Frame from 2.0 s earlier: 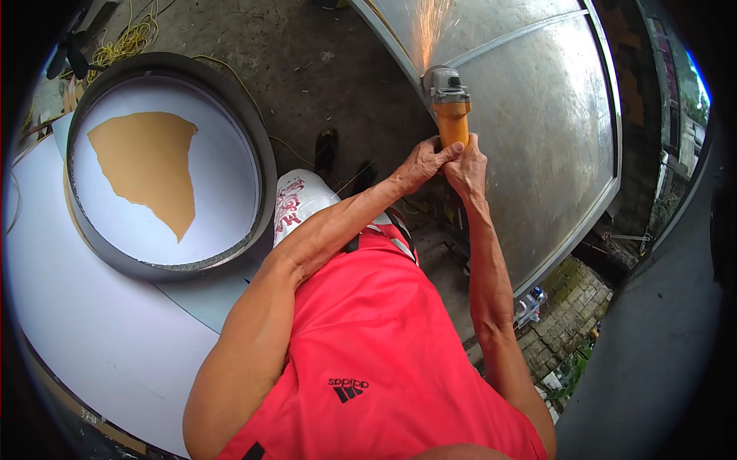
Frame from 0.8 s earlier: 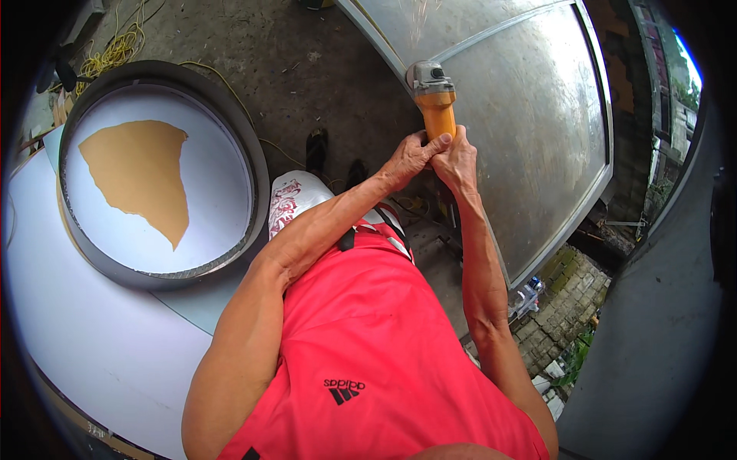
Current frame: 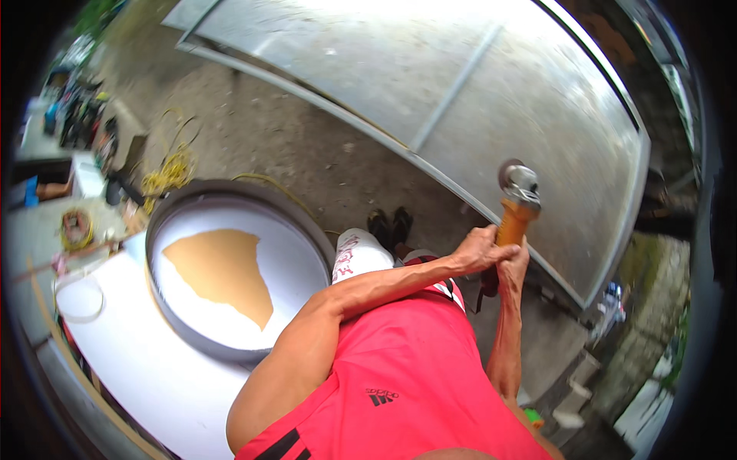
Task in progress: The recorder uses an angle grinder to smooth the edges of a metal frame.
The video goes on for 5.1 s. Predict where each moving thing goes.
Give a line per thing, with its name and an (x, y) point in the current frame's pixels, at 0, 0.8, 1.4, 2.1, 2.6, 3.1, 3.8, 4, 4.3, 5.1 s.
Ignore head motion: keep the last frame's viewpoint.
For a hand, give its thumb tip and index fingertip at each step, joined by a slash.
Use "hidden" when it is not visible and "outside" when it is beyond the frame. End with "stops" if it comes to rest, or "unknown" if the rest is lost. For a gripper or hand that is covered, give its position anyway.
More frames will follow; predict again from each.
orange angle grinder: (517, 212) (492, 169) (503, 178) (516, 198) (527, 221) (529, 212) (359, 104) (336, 106) (339, 107) (332, 105)
rectangular metal frame: (463, 78) (486, 63) (521, 59) (513, 62) (544, 71) stops
left hand: (518, 249)/(501, 238) (269, 82)/(272, 91) (318, 83)/(321, 91) (337, 53)/(337, 61) (400, 92)/(402, 102) (443, 139)/(441, 160) (364, 132)/(385, 139) (339, 116)/(365, 126) (336, 118)/(361, 130) (329, 116)/(356, 127)
right hand: (494, 243)/(506, 229) (461, 204)/(485, 189) (468, 200)/(492, 197) (486, 210)/(502, 214) (494, 227)/(507, 226) (499, 227)/(509, 226) (358, 141)/(378, 125) (339, 139)/(359, 127) (340, 138)/(360, 130) (335, 133)/(353, 125)

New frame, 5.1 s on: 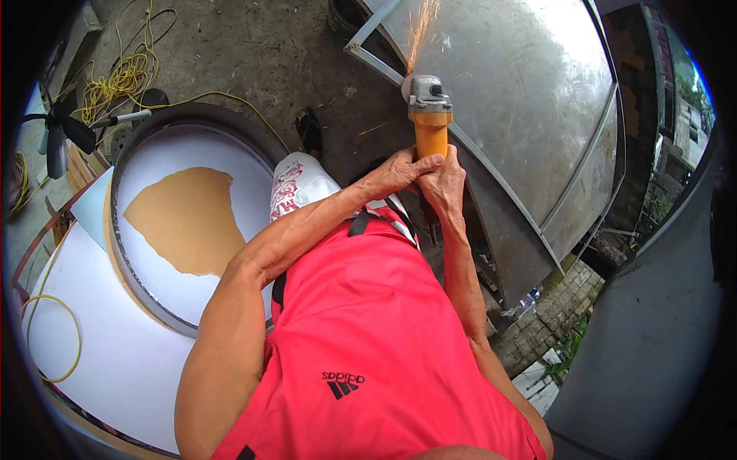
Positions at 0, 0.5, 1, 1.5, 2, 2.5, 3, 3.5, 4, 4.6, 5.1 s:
orange angle grinder: (430, 120) (435, 120) (437, 120) (429, 117) (439, 120) (436, 117) (435, 116) (425, 98) (391, 65) stops
left hand: (442, 156)/(443, 157) (442, 158)/(443, 159) (442, 157)/(443, 159) (441, 156)/(442, 156) (449, 159)/(442, 161) (445, 156)/(439, 159) (447, 156)/(440, 161) (442, 137)/(432, 133) (411, 96)/(411, 105) (414, 96)/(413, 100) (413, 94)/(412, 97)
right hand: (422, 156)/(440, 152) (425, 159)/(443, 153) (421, 157)/(440, 152) (419, 157)/(437, 150) (428, 157)/(443, 155) (424, 153)/(440, 150) (423, 155)/(442, 150) (421, 137)/(436, 132) (392, 102)/(411, 96) stops

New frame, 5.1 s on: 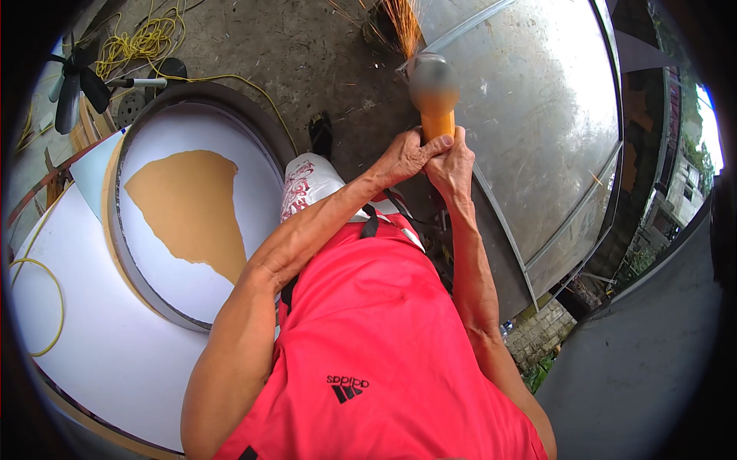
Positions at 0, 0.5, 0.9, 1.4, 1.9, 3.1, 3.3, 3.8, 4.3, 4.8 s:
orange angle grinder: (435, 101) (436, 101) (438, 103) (443, 105) (434, 101) (435, 100) (436, 101) (490, 155) (462, 156) (463, 151)
left hand: (451, 140)/(444, 138) (450, 140)/(442, 145) (451, 143)/(443, 147) (457, 145)/(446, 143) (453, 140)/(446, 139) (454, 138)/(448, 147) (455, 141)/(450, 147) (487, 196)/(472, 181) unknown
right hand: (429, 139)/(446, 135) (427, 140)/(445, 136) (429, 140)/(447, 137) (434, 141)/(451, 140) (428, 140)/(446, 135) (430, 142)/(450, 135) (429, 143)/(451, 138) (466, 188)/(480, 186) (452, 189)/(463, 186) (451, 184)/(463, 181)

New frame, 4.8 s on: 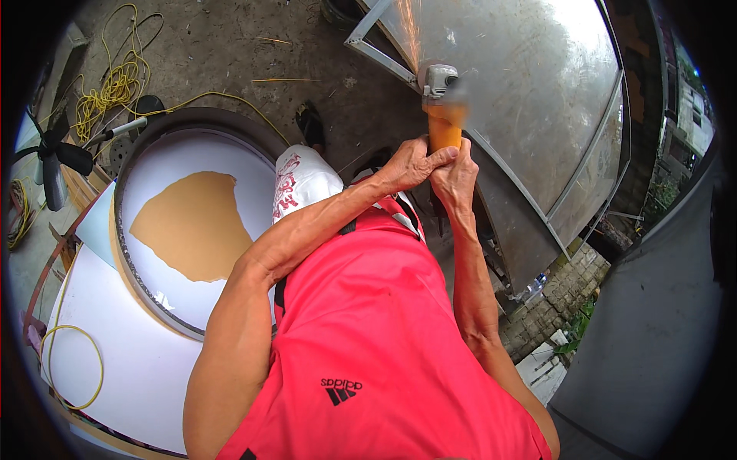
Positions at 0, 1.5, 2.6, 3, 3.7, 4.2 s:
orange angle grinder: (444, 110) (438, 108) (446, 109) (496, 168) (541, 269) (533, 308)
left hand: (456, 152)/(447, 147) (453, 151)/(441, 145) (457, 150)/(444, 148) (491, 209)/(476, 190) (509, 318)/(510, 300) (526, 303)/(517, 301)
right hand: (440, 149)/(453, 143) (431, 146)/(447, 143) (439, 148)/(453, 145) (476, 202)/(490, 192) (539, 268)/(536, 258) (534, 305)/(533, 297)

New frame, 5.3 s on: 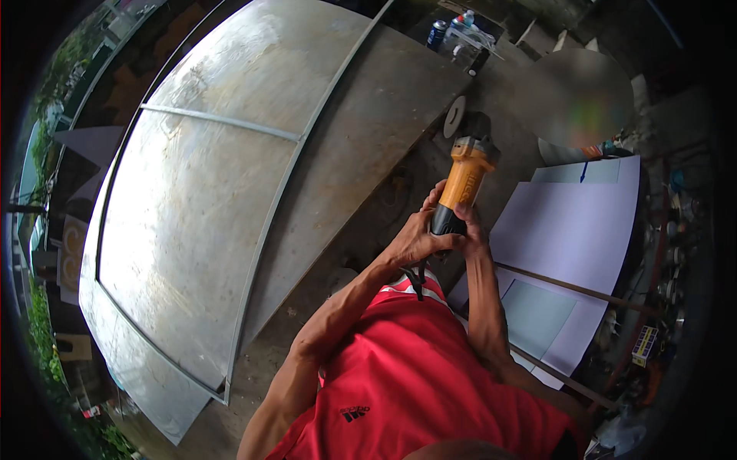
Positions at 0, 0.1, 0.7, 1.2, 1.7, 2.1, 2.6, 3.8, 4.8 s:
orange angle grinder: (464, 175) (467, 167) (520, 155) (540, 82) (501, 37) (486, 30) (479, 31) stops
crumpled white plastic bag: (474, 37) (474, 37) (474, 37) (474, 37) (474, 37) (474, 37) (474, 37) (491, 25) (476, 45)
left hand: (461, 242)/(452, 228) (458, 233)/(447, 220) (493, 201)/(479, 182) (421, 109)/(399, 80) (421, 118)/(396, 86) (423, 118)/(397, 85) unknown
right hand: (459, 208)/(441, 186) (451, 197)/(448, 184) (500, 169)/(499, 166) (533, 91)/(533, 95) (501, 45)/(503, 48) (488, 38)/(489, 36) (482, 36)/(483, 30) (489, 22)/(487, 23) (488, 54)/(472, 44)

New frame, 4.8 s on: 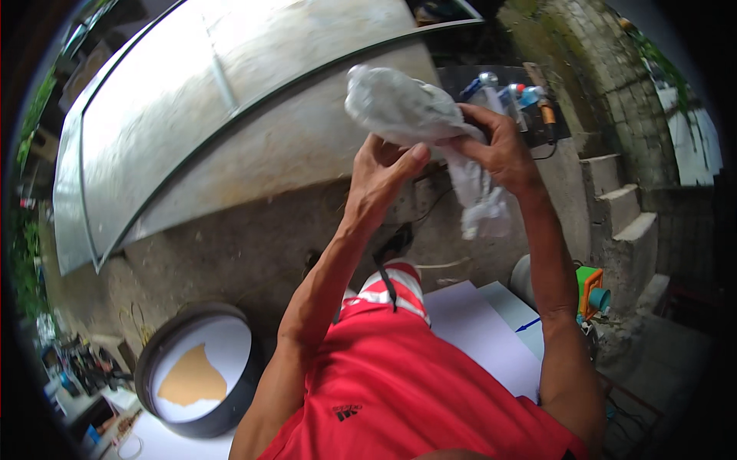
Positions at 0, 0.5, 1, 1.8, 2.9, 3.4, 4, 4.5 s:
crumpled white plastic bag: (417, 117) (241, 248) (252, 258) (205, 286) (174, 304) (166, 298) (131, 326) (141, 321)
left hand: (420, 148)/(407, 127) (241, 252)/(239, 231) (251, 257)/(250, 238) (201, 285)/(205, 269) (175, 313)/(171, 297) (165, 308)/(160, 293) (136, 334)/(130, 323) (145, 330)/(139, 319)
right hand: (456, 142)/(451, 114) (285, 217)/(276, 203) (286, 259)/(287, 213) (222, 265)/(213, 250) (172, 289)/(168, 277) (162, 282)/(163, 272) (121, 311)/(122, 305) (127, 304)/(131, 298)

